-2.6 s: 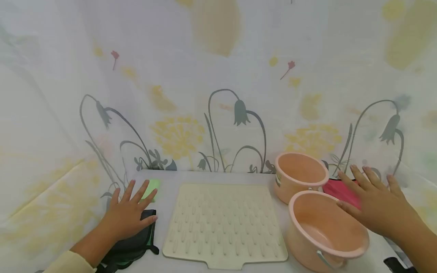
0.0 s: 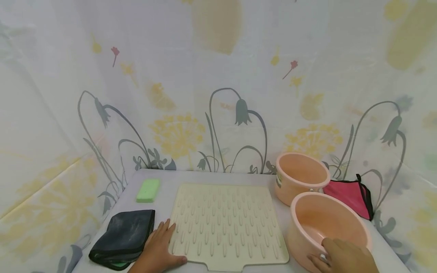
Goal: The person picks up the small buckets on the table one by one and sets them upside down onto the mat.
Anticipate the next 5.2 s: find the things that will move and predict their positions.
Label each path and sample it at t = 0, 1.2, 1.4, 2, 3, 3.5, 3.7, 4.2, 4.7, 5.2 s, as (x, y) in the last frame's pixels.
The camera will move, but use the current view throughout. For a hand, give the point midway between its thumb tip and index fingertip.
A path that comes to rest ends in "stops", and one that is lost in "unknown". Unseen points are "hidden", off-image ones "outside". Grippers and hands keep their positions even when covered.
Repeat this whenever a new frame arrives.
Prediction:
small pink plastic bucket: (326, 231) (315, 226) (311, 223) (292, 215) (264, 212) (260, 209) (259, 209) (251, 211) (248, 214) (244, 216)
right hand: (317, 256) (317, 253) (314, 251) (300, 246) (284, 239) (278, 233) (275, 229) (269, 227) (267, 230) (264, 231)

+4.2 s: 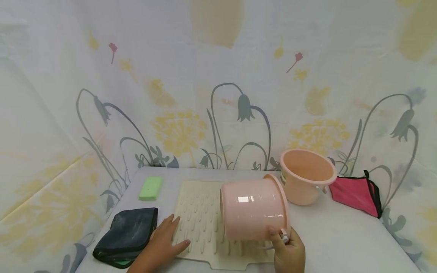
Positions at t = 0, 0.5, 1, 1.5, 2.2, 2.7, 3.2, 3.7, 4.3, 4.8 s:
small pink plastic bucket: (254, 210) (251, 214) (247, 216) (246, 218) (242, 217) (225, 211) (213, 206) (200, 201) (184, 197) (176, 196)
left hand: (188, 227) (212, 207) (220, 203) (220, 206) (218, 210) (201, 206) (189, 204) (178, 200) (164, 199) (156, 196)
right hand: (272, 226) (270, 229) (268, 230) (267, 235) (266, 234) (272, 226) (278, 238) (285, 247) (283, 249) (282, 250)

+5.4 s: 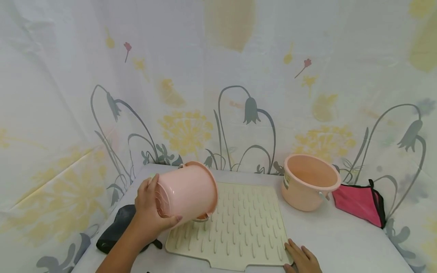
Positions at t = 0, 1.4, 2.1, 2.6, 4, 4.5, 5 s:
small pink plastic bucket: (187, 193) (198, 195) (198, 200) (200, 200) stops
left hand: (172, 193) (206, 174) (212, 176) (216, 177) (189, 192) (188, 218) (186, 237)

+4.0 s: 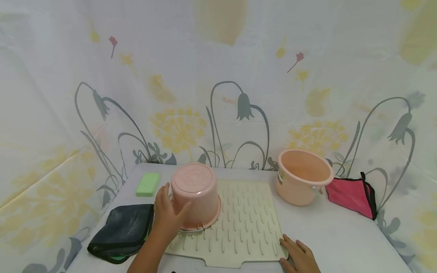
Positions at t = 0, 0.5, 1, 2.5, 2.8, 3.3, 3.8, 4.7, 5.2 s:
left hand: (182, 191) (182, 217) (180, 236) (178, 241) stops
right hand: (279, 250) (280, 248) (279, 249) (293, 221) (301, 199) (301, 180) (295, 177) (296, 188) (295, 189)

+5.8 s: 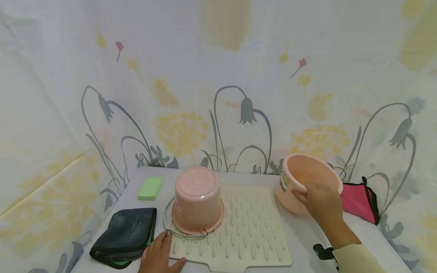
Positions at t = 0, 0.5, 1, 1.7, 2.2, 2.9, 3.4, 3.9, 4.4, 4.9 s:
small pink plastic bucket with label: (308, 184) (303, 187) (294, 194) (287, 209) (283, 210) (277, 213) (275, 213) (272, 208) (267, 206) (257, 205)
left hand: (182, 245) (182, 245) (182, 246) (183, 246) (200, 233) (247, 212) (250, 212) (255, 214) (263, 213) (269, 205)
right hand: (303, 195) (305, 195) (311, 202) (308, 215) (306, 216) (305, 219) (298, 218) (292, 218) (304, 224) (280, 240)

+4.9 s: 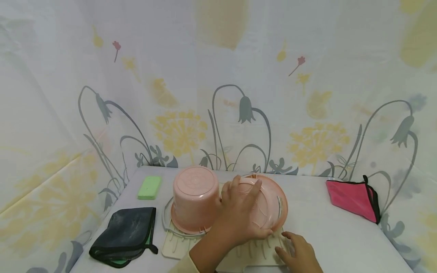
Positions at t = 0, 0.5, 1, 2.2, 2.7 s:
left hand: (268, 205) (274, 193) (277, 184) (275, 182) (274, 180)
right hand: (279, 239) (276, 248) stops

